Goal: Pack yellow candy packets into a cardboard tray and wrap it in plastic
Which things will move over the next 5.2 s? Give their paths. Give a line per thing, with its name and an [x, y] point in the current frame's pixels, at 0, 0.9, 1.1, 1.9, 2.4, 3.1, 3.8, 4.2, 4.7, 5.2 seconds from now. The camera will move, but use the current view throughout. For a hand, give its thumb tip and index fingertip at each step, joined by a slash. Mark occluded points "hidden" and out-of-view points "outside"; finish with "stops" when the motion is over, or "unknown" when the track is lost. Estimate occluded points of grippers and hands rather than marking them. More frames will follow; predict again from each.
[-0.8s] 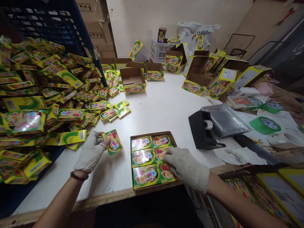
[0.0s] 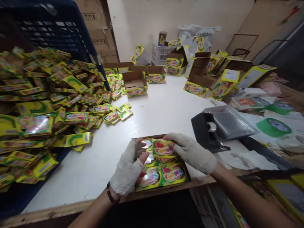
yellow candy packet: hidden hidden hidden [111, 114] [114, 134] [150, 167] [145, 181] stops
yellow candy packet: hidden hidden hidden hidden hidden hidden [85, 116] [143, 150] [145, 160] [145, 160]
yellow candy packet: hidden hidden hidden hidden hidden hidden hidden [81, 160] [95, 161] [125, 144]
left hand: [146, 151]/[143, 141] [152, 146]/[150, 130] [157, 152]/[157, 140] [123, 124]/[122, 116] [117, 135]/[107, 127] [108, 133]/[105, 123] [86, 114]/[84, 114] [133, 148]/[129, 138] [87, 167]/[98, 154] [126, 144]/[116, 131]
right hand: [171, 144]/[164, 142] [161, 143]/[151, 140] [169, 134]/[166, 134] [150, 176]/[145, 156] [152, 172]/[147, 152] [155, 160]/[154, 156] [148, 184]/[138, 172] [155, 144]/[145, 139] [144, 153]/[142, 158] [140, 155]/[138, 138]

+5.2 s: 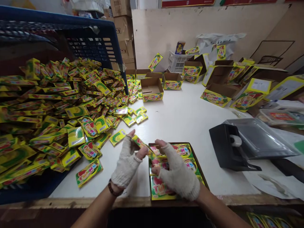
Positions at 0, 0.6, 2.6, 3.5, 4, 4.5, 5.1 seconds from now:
yellow candy packet: [143, 146] [157, 150] [159, 148] [159, 148] [159, 148] hidden hidden
yellow candy packet: hidden hidden hidden hidden [95, 161] [166, 149] [172, 152]
left hand: [144, 147]/[135, 133] [152, 146]/[149, 137] unknown
right hand: [158, 159]/[156, 141] [156, 145]/[151, 141] [189, 174]/[180, 171] [186, 157]/[182, 156] [188, 164]/[184, 150] [176, 141]/[170, 140] [174, 145]/[171, 142]

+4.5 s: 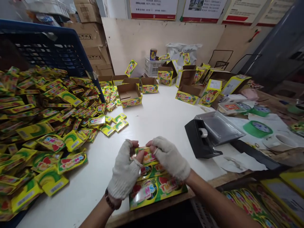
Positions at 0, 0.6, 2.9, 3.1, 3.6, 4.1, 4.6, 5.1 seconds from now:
clear plastic cover: hidden hidden [166, 153] [153, 168] [154, 174] [153, 175] [153, 174] [151, 173]
yellow candy packet: [145, 155] [154, 156] [160, 150] [160, 150] [160, 150] hidden hidden hidden
left hand: [140, 151]/[137, 145] [152, 158]/[150, 147] [124, 130]/[96, 99] [129, 144]/[128, 141] [130, 149]/[129, 157] [171, 161]/[171, 153] [178, 174]/[174, 156] [177, 172]/[174, 155]
right hand: [151, 146]/[146, 146] [154, 149]/[151, 146] [204, 130]/[203, 133] [163, 131]/[163, 133] [163, 143]/[162, 146] [170, 155]/[168, 148] [189, 186]/[188, 183] [212, 144]/[212, 148]

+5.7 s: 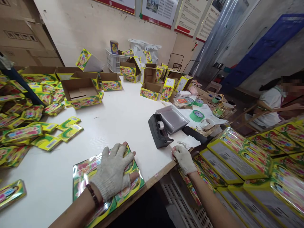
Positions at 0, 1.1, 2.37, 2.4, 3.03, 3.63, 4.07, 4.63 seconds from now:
cardboard display tray: [108, 186] [109, 179] [115, 149] [115, 149] [115, 148] [110, 146] [110, 144] [111, 142]
clear plastic cover: [107, 184] [109, 177] [117, 147] [117, 146] [117, 146] [114, 143] [113, 142] [112, 140]
strip of clear tape: [172, 149] [143, 167] hidden hidden hidden hidden hidden hidden
strip of clear tape: hidden hidden [159, 166] [155, 167] [129, 173] hidden hidden hidden
left hand: [137, 171]/[134, 154] [127, 195]/[134, 179] [113, 173]/[119, 176] [114, 174]/[119, 177] [128, 166]/[125, 168] [94, 169]/[101, 162] unknown
right hand: [171, 149]/[174, 154] [140, 166]/[145, 165] [156, 155]/[160, 161] [152, 158]/[156, 163] [128, 166]/[131, 174] [128, 138]/[128, 131] [161, 150]/[158, 142] unknown

